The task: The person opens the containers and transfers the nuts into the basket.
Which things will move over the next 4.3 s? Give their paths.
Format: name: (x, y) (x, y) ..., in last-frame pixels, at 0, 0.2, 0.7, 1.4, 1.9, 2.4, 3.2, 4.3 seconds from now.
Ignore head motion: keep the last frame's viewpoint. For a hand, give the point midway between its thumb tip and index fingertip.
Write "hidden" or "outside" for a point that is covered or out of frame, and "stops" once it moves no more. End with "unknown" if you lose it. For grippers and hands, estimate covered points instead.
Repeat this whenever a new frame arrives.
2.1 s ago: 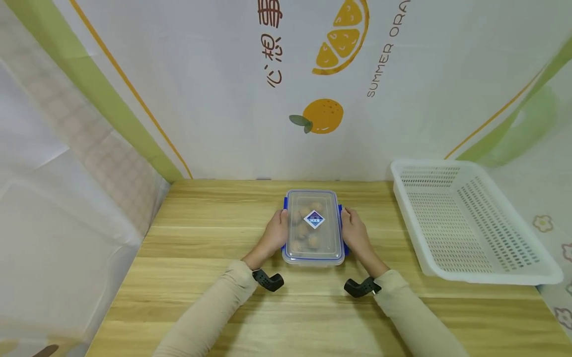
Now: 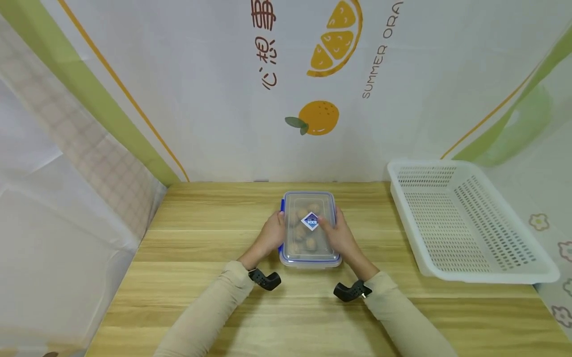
left hand: (279, 213) (279, 212) (276, 219) (277, 219) (275, 218) (269, 213) (280, 225) (280, 222)
right hand: (324, 210) (324, 210) (324, 210) (324, 211) (324, 210) (330, 214) stops

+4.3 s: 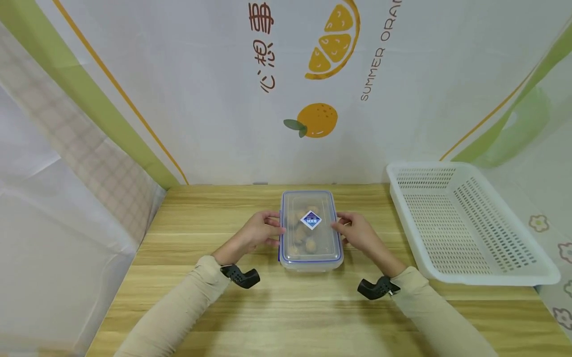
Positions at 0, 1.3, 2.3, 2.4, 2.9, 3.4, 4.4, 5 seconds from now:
clear plastic lid with blue seal: (310, 225) (314, 206) (306, 187) (305, 188) (291, 199) (265, 210) (229, 224) (222, 235)
left hand: (279, 224) (277, 201) (271, 190) (268, 187) (257, 190) (233, 203) (200, 220) (192, 229)
right hand: (330, 220) (337, 195) (329, 192) (328, 188) (317, 186) (288, 197) (249, 213) (246, 229)

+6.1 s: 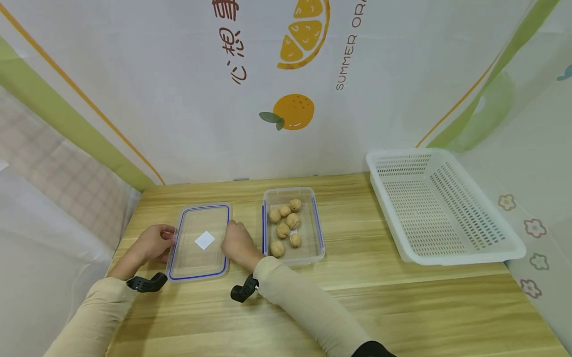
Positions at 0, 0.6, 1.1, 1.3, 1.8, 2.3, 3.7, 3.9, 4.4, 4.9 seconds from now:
left hand: (169, 238) (169, 237) (166, 231) (167, 226) (183, 216) (208, 211) (262, 221) stops
right hand: (225, 238) (222, 240) (223, 235) (222, 230) (231, 217) (258, 211) (287, 212) (288, 212) (288, 217) (287, 217)

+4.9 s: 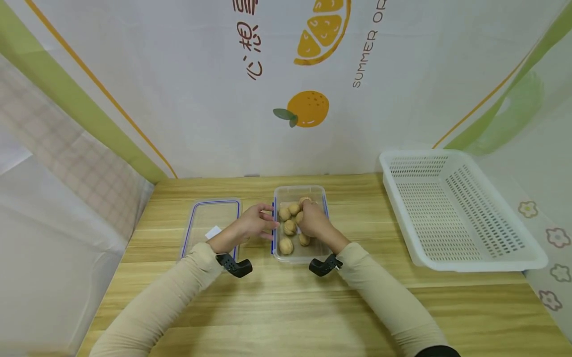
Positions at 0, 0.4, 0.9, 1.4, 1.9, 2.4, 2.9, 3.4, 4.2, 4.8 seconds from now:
walnut: (299, 217) (299, 217) (298, 214) (296, 208) (300, 202) (324, 191) (366, 176) (406, 163) (416, 171) (411, 184)
right hand: (297, 215) (297, 216) (293, 213) (289, 205) (293, 201) (318, 190) (360, 172) (401, 161) (412, 170) (407, 182)

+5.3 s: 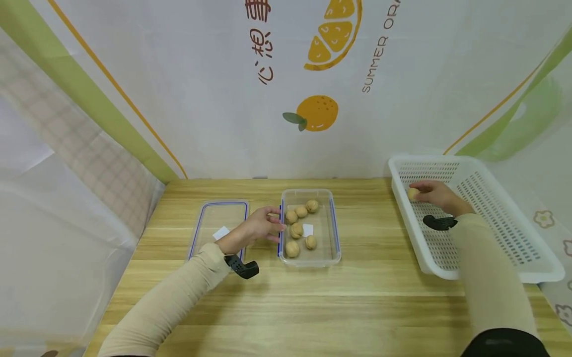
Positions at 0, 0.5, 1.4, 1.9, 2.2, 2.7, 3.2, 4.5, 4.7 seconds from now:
right hand: (408, 192) (406, 190) (412, 182) (419, 173) (420, 172) (411, 172) (390, 178) (322, 209) (314, 216)

